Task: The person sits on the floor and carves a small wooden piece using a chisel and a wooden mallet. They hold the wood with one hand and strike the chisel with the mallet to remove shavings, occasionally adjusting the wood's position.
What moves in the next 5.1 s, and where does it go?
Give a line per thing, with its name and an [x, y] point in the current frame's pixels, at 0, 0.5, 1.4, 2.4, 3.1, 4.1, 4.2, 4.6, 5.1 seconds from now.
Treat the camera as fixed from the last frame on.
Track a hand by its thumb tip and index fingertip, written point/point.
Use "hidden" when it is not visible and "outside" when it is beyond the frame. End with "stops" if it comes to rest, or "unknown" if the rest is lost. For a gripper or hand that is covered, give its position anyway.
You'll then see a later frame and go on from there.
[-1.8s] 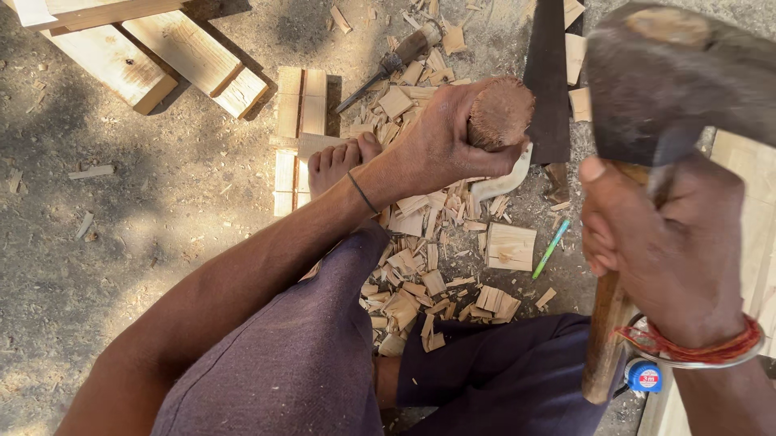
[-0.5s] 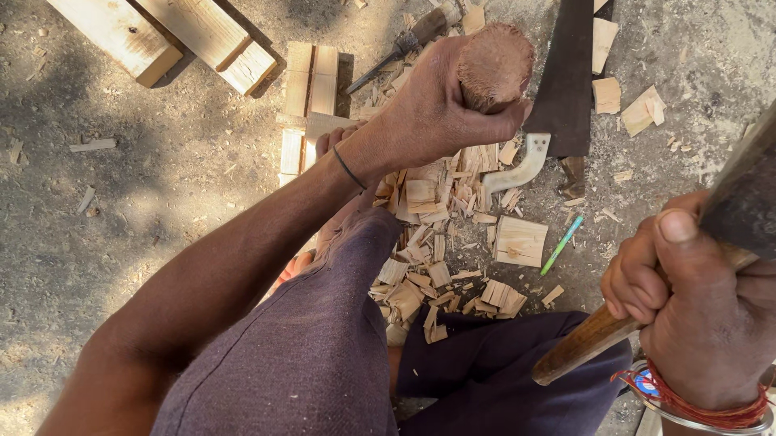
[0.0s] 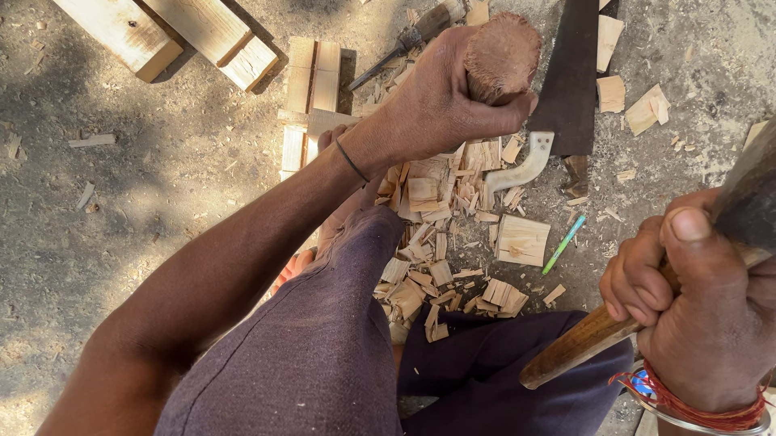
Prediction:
adze hammer with wooden handle: [709, 260] [700, 257] [698, 282] [673, 267] [692, 148] [625, 197] [659, 190] [585, 175] [712, 207]
wide chisel with brown handle: [497, 61] [522, 72] [525, 93] [515, 102] [506, 130] [471, 146] [486, 143] [467, 147] [481, 143]
left hand: [530, 113]/[518, 95] [544, 124]/[538, 100] [542, 139]/[539, 110] [527, 148]/[531, 113] [518, 172]/[526, 136] [517, 194]/[534, 138] [521, 186]/[535, 137] [511, 186]/[511, 150] [520, 197]/[517, 155]
right hand: [685, 213]/[660, 228] [673, 213]/[655, 210] outside/[729, 262] [710, 160]/[702, 230] [619, 210]/[612, 209] [626, 202]/[613, 196] [551, 226]/[564, 208] [538, 217]/[548, 190] [607, 226]/[621, 206]

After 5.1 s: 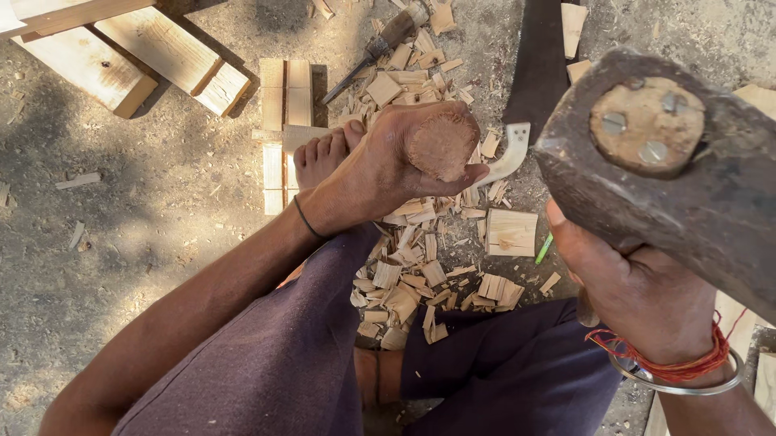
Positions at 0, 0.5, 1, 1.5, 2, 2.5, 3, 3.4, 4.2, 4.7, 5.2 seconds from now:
adze hammer with wooden handle: [661, 182] [622, 197] [620, 155] [602, 161] [689, 171] [551, 172] [579, 184] [587, 161] [583, 183] [606, 185] [605, 185]
wide chisel with brown handle: [439, 143] [443, 159] [439, 133] [427, 125] [453, 135] [439, 150] [445, 159] [441, 130] [431, 136] [437, 145] [436, 133]
left hand: [482, 192]/[475, 151] [486, 197]/[492, 142] [480, 177]/[480, 136] [470, 165]/[463, 138] [498, 181]/[486, 147] [485, 182]/[493, 142] [499, 193]/[506, 144] [484, 172]/[483, 132] [472, 174]/[473, 133] [473, 180]/[476, 143] [467, 178]/[473, 127]
right hand: [566, 211]/[578, 190] [531, 211]/[533, 185] [523, 193]/[531, 156] [512, 210]/[527, 197] [578, 222]/[588, 242] [507, 205]/[509, 180] [536, 209]/[529, 193] [516, 184]/[500, 180] [519, 212]/[507, 195] [501, 205]/[504, 178] [492, 202]/[494, 179]

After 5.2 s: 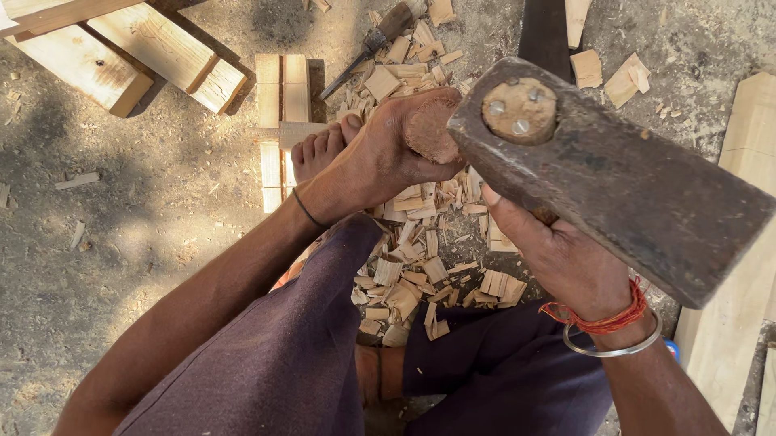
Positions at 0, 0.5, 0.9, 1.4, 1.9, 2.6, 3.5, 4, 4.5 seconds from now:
adze hammer with wooden handle: [606, 182] [646, 224] [674, 265] [674, 253] [676, 252] [674, 247] [676, 228] [678, 234] [686, 244]
wide chisel with brown handle: [432, 130] [431, 117] [385, 62] [383, 73] [398, 97] [405, 106] [413, 36] [384, 58] [384, 58]
tenoned wood piece with pencil squiggle: [304, 132] [304, 132] [304, 132] [304, 132] [304, 132] [304, 132] [304, 132] [351, 134] [352, 133]
left hand: [464, 176]/[470, 123] [466, 153]/[452, 136] [450, 80]/[434, 71] [454, 94]/[438, 89] [462, 121]/[440, 120] [450, 140]/[437, 133] [380, 53]/[396, 21] [419, 145]/[414, 143] [414, 137]/[402, 151]
right hand: [490, 200]/[491, 177] [538, 196]/[546, 202] [580, 213]/[588, 234] [585, 203]/[585, 227] [584, 203]/[588, 222] [584, 200]/[586, 222] [584, 186]/[589, 209] [588, 186]/[594, 212] [597, 194]/[598, 218]

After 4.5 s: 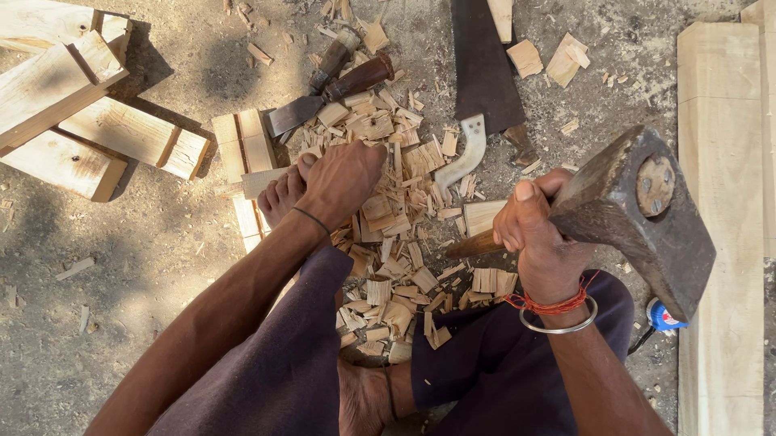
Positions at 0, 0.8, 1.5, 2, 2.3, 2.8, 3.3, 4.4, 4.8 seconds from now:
adze hammer with wooden handle: [612, 212] [609, 215] [606, 220] [608, 225] [602, 218] [604, 231] [578, 221] [575, 292] [590, 247]
tenoned wood piece with pencil squiggle: [303, 173] [327, 176] [327, 176] [327, 176] [327, 176] [305, 175] [278, 190] [280, 287] [215, 255]
left hand: [372, 160]/[364, 175] [395, 164]/[375, 156] [394, 165]/[381, 157] [385, 150]/[363, 163] [371, 151]/[369, 152] [369, 162]/[359, 175] [377, 165]/[377, 164] [352, 262]/[382, 208] [353, 220]/[335, 168]
right hand: [524, 183]/[533, 204] [520, 185]/[530, 208] [518, 190]/[528, 210] [519, 193]/[531, 214] [515, 189]/[526, 209] [518, 196]/[529, 217] [499, 201]/[503, 213] [514, 278]/[518, 301] [535, 231]/[534, 262]

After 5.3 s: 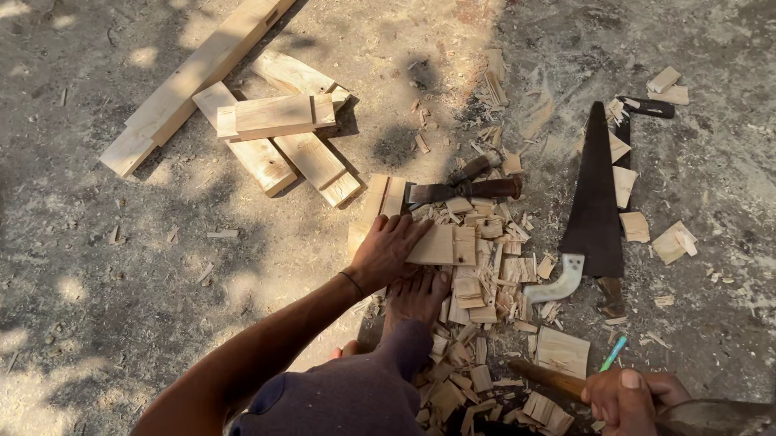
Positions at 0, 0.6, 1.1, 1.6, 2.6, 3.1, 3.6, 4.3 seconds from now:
adze hammer with wooden handle: [643, 406] [638, 382] [663, 276] [683, 333] [683, 333] hidden hidden hidden
tenoned wood piece with pencil squiggle: [415, 242] [408, 242] [411, 241] [408, 244] [479, 178] [528, 262] [510, 211] [501, 196]
short plank with tenons at both ends: [276, 117] [276, 117] [276, 117] [276, 117] [276, 117] [283, 117] [346, 82] [381, 104]
short plank with dark knot hole: [246, 142] [246, 142] [246, 142] [246, 142] [246, 142] [246, 142] [246, 142] [260, 160]
left hand: [421, 277]/[428, 219] [420, 270]/[417, 215] [421, 269]/[419, 214] [409, 274]/[414, 219] [368, 268]/[396, 205] [293, 127]/[285, 90] [319, 74]/[308, 46] [245, 186]/[247, 138]
right hand: [639, 374]/[630, 398] [556, 330]/[553, 346] [612, 300]/[611, 318] [709, 381]/[733, 368] [576, 229]/[588, 177] [562, 297]/[577, 300] [545, 236]/[551, 239] [541, 226]/[543, 231]

